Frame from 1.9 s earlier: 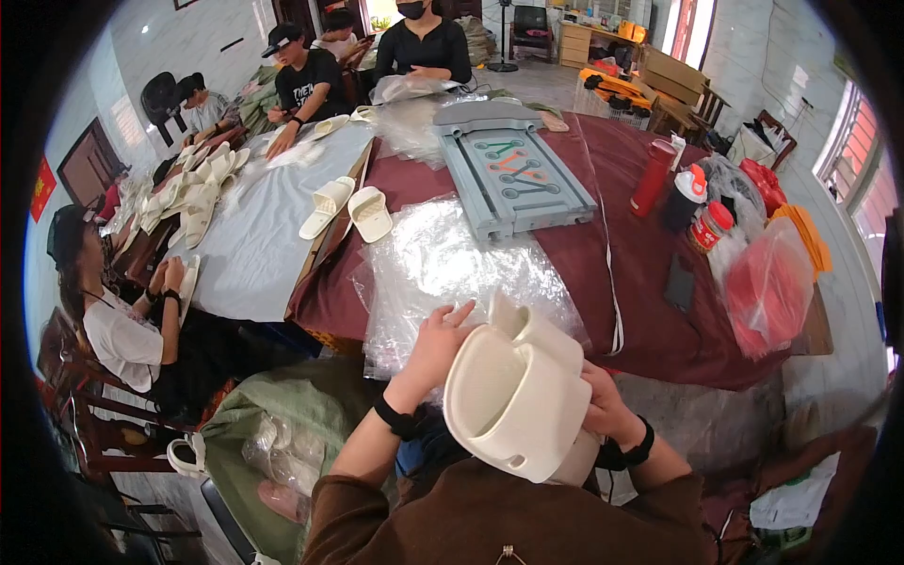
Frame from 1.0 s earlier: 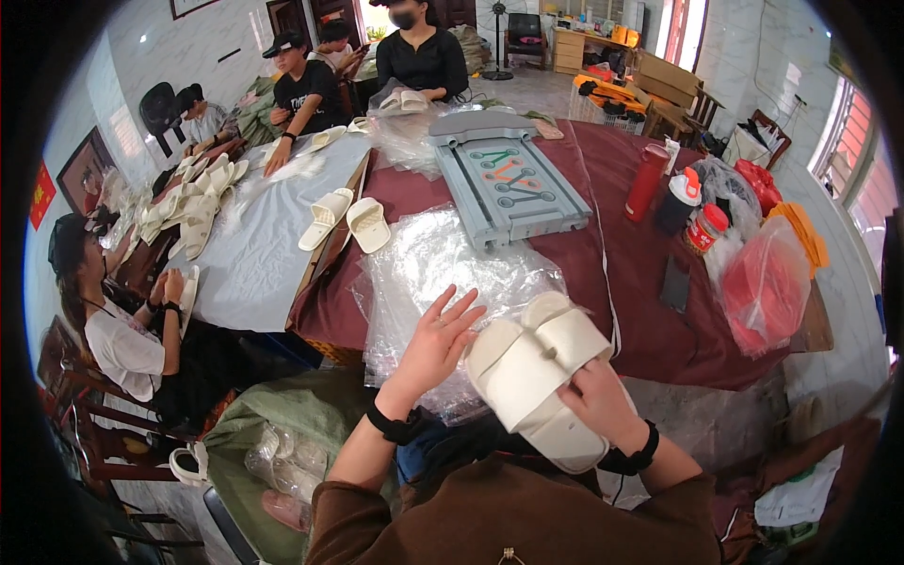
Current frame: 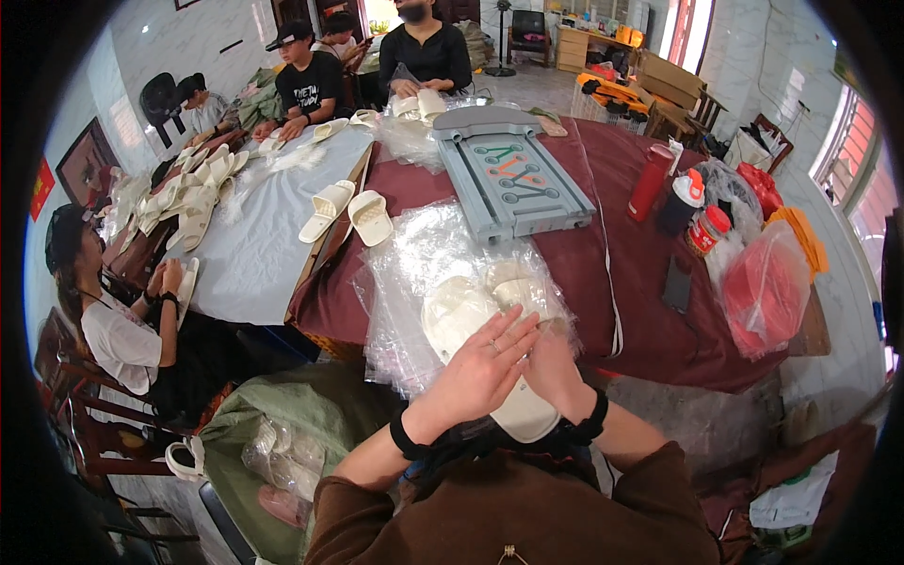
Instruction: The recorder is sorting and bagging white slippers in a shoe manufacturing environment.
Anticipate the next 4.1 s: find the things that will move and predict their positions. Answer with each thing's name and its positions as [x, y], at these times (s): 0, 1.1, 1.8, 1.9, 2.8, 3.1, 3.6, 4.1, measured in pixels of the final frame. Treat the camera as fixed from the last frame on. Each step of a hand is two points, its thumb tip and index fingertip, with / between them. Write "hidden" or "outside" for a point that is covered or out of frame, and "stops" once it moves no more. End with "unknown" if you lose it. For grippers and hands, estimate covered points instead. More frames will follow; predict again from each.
pair of white slippers: [494, 332] [488, 326] [500, 319] [492, 321] [466, 302] [461, 299] [458, 311] [458, 311]
clear plastic bag: [480, 297] [482, 311] [493, 309] [492, 311] [472, 318] [470, 316] [472, 330] [464, 324]
left hand: [521, 366]/[539, 333] [443, 336]/[397, 303] [479, 366]/[480, 345] [479, 366]/[473, 343] [435, 388]/[442, 356] [434, 395]/[441, 367] [383, 400]/[382, 355] [398, 382]/[400, 378]
right hand: [518, 349]/[523, 344] [503, 333]/[518, 341] [512, 325]/[526, 333] [504, 323]/[515, 331] [489, 366]/[490, 327] [481, 364]/[481, 329] [594, 338]/[590, 314] [553, 346]/[557, 346]

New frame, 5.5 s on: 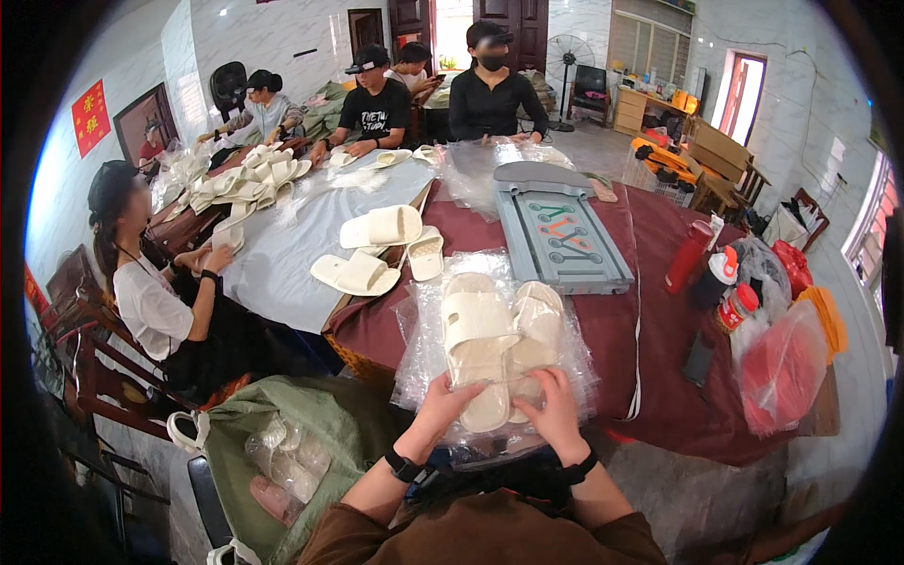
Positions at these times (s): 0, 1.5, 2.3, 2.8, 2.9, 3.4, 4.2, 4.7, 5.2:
pair of white slippers: [499, 346] [275, 447] [284, 458] stops
pair of white slippers: [367, 251] [367, 251] [367, 251] [364, 257] [371, 259] [374, 211] [507, 320] [507, 322] [507, 334]
clear plastic bag: [499, 350] [279, 449] [284, 458] stops
left hand: [483, 387]/[477, 373] [297, 480]/[277, 470] [324, 413]/[306, 412] [381, 293]/[342, 267] [384, 292]/[350, 275] [349, 190]/[359, 189] [533, 334]/[534, 318] [506, 404]/[490, 351] [496, 403]/[482, 374]
right hand: [517, 403]/[535, 370] [522, 386]/[531, 364] [518, 389]/[529, 366] [513, 394]/[526, 371] [514, 395]/[527, 374] [520, 393]/[532, 370] [556, 365]/[548, 354] [529, 359]/[553, 339] [566, 350]/[569, 329]

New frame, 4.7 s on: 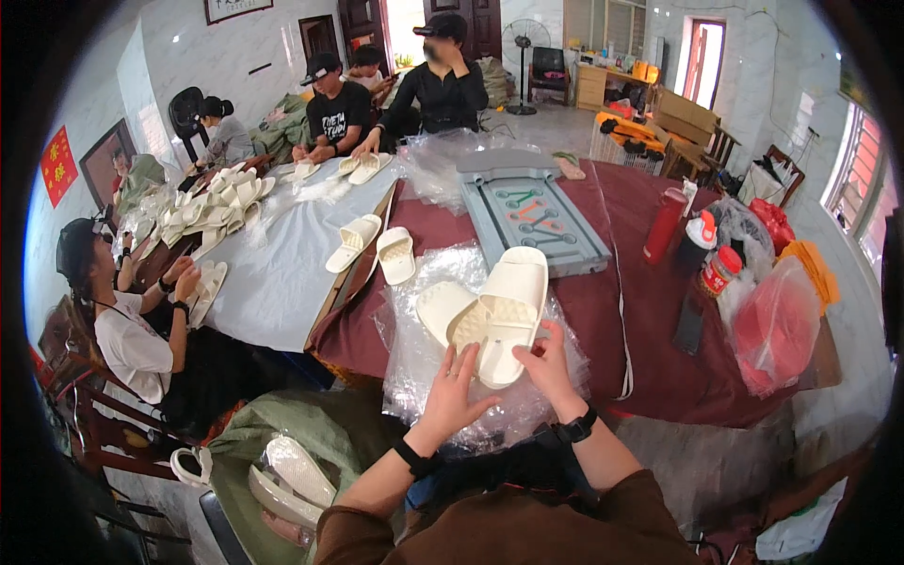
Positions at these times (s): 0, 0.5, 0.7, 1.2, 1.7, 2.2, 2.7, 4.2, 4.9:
pair of white slippers: [487, 314] [490, 326] [485, 326] [488, 321] [487, 316] [528, 312] [609, 344] [558, 379] [562, 416]
clear plastic bag: [477, 356] [477, 356] [477, 356] [477, 356] [477, 356] [477, 356] [475, 350] [473, 322] [475, 317]
left hand: [498, 398]/[474, 346] [488, 398]/[470, 370] [485, 401]/[470, 366] [486, 399]/[470, 362] [487, 399]/[474, 361] [490, 412]/[477, 362] [462, 406]/[463, 380] [486, 387]/[493, 354] [494, 366]/[500, 339]
right hand: [515, 348]/[538, 325] [553, 335]/[552, 313] [526, 340]/[531, 317] [485, 327]/[498, 328] [477, 320]/[493, 314] [535, 309]/[541, 313] [621, 351]/[618, 346] [577, 389]/[578, 374] [574, 431]/[571, 411]

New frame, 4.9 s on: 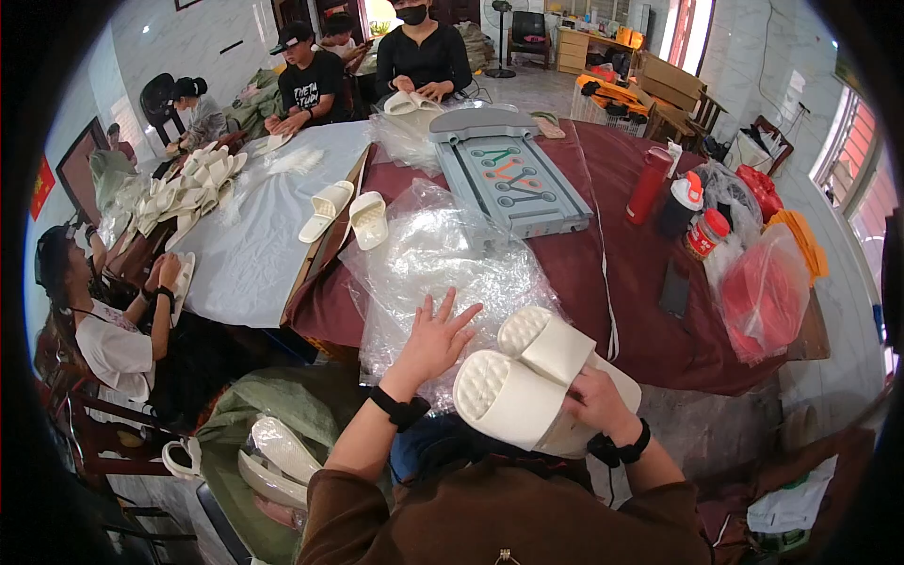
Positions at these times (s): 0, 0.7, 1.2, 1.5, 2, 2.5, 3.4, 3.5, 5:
pair of white slippers: [544, 384] [555, 358] [550, 350] [545, 346] [536, 351] [537, 350] [445, 273] [444, 271] [424, 294]
clear plastic bag: [449, 282] [454, 287] [468, 285] [465, 278] [475, 267] [480, 275] [456, 295] [457, 294] [439, 315]
left hand: [471, 333]/[477, 304] [462, 348]/[484, 313] [485, 363]/[515, 324] [488, 368]/[520, 323] [457, 369]/[492, 319] [495, 365]/[507, 325] [506, 401]/[531, 370] [500, 396]/[523, 364] [371, 382]/[377, 355]
right hand: [557, 399]/[553, 378] [556, 377]/[563, 365] [547, 369]/[553, 350] [540, 353]/[547, 342] [554, 347]/[558, 338] [539, 365]/[546, 354] [444, 266]/[463, 258] [442, 268]/[460, 259] [534, 335]/[515, 322]

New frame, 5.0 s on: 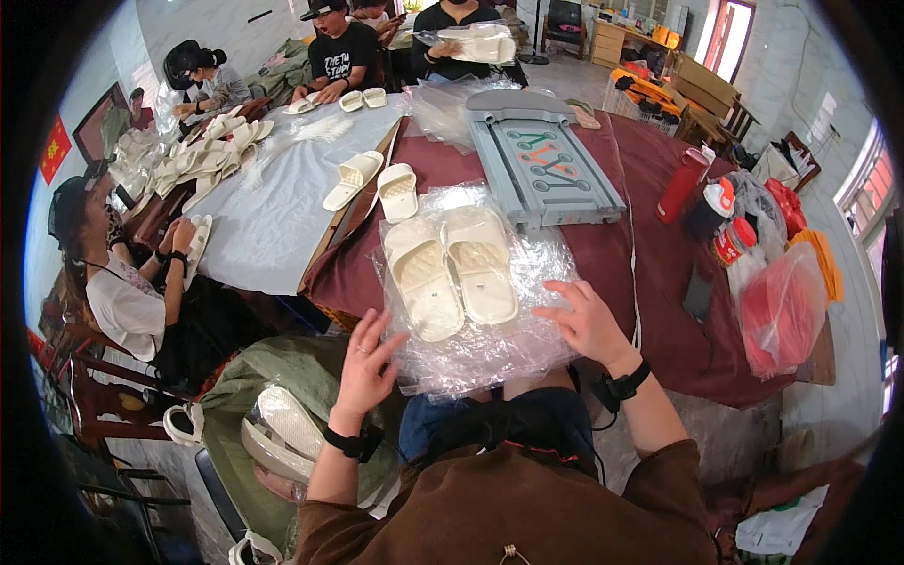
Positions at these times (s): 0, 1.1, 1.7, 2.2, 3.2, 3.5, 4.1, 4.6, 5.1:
pair of white slippers: [452, 271] [451, 289] [432, 322] [221, 355] [292, 435] [281, 445] stops
pair of white slippers: hidden [326, 210] [326, 210] [326, 210] [326, 210] [326, 210] [326, 212] [293, 145] [509, 233]
clear plastic bag: [466, 294] [457, 295] [433, 326] [223, 360] [292, 435] [281, 445] stops
left hand: [389, 358]/[398, 330] [385, 318]/[402, 315] [436, 345]/[446, 327] [254, 417]/[245, 402] [305, 427]/[298, 430] [331, 261]/[320, 262] [312, 242]/[311, 240] [266, 171]/[277, 165] [410, 191]/[426, 186]
right hand: [561, 323]/[543, 308] [510, 304]/[532, 289] [482, 338]/[479, 329] [510, 319]/[513, 294] [506, 328]/[510, 302] [504, 330]/[509, 303] [505, 337]/[510, 309] [502, 336]/[508, 307] [546, 332]/[549, 315]

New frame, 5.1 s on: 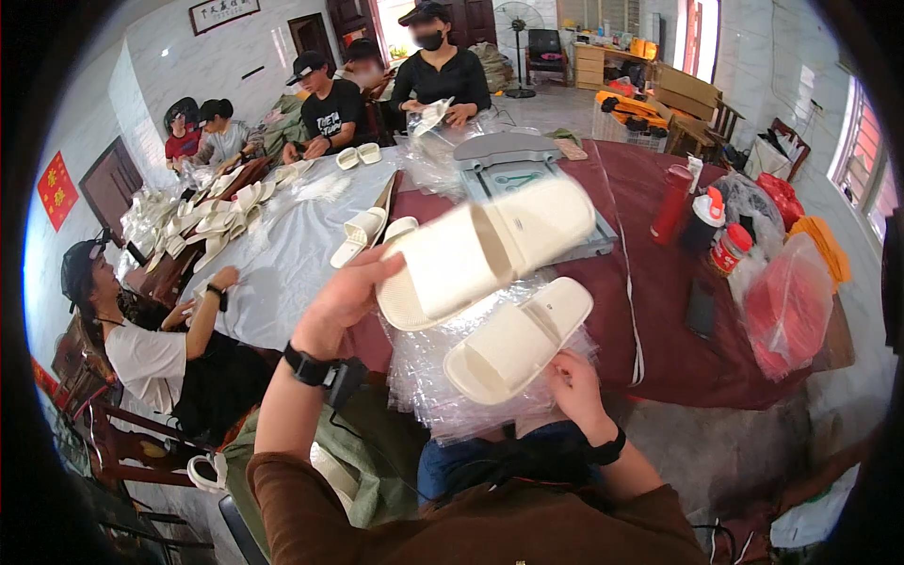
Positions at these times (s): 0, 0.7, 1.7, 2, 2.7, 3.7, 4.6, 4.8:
pair of white slippers: [497, 282] [496, 321] [476, 321] [517, 324] [560, 315] [525, 421] [539, 415] [549, 407]
clear plastic bag: [473, 360] [473, 360] [473, 360] [473, 360] [473, 360] [477, 323] stops
left hand: [399, 254]/[416, 247] [489, 370]/[450, 323] [455, 381]/[405, 336] [457, 382]/[436, 347] [477, 387]/[479, 358] [474, 372]/[476, 352] [474, 351]/[476, 345] [496, 374]/[499, 365]
right hand: [546, 371]/[547, 354] [544, 337]/[538, 297] [484, 316]/[489, 311] [521, 322]/[535, 318] [578, 310]/[581, 324] [549, 423]/[542, 409] [558, 414]/[570, 411] [561, 408]/[574, 407]

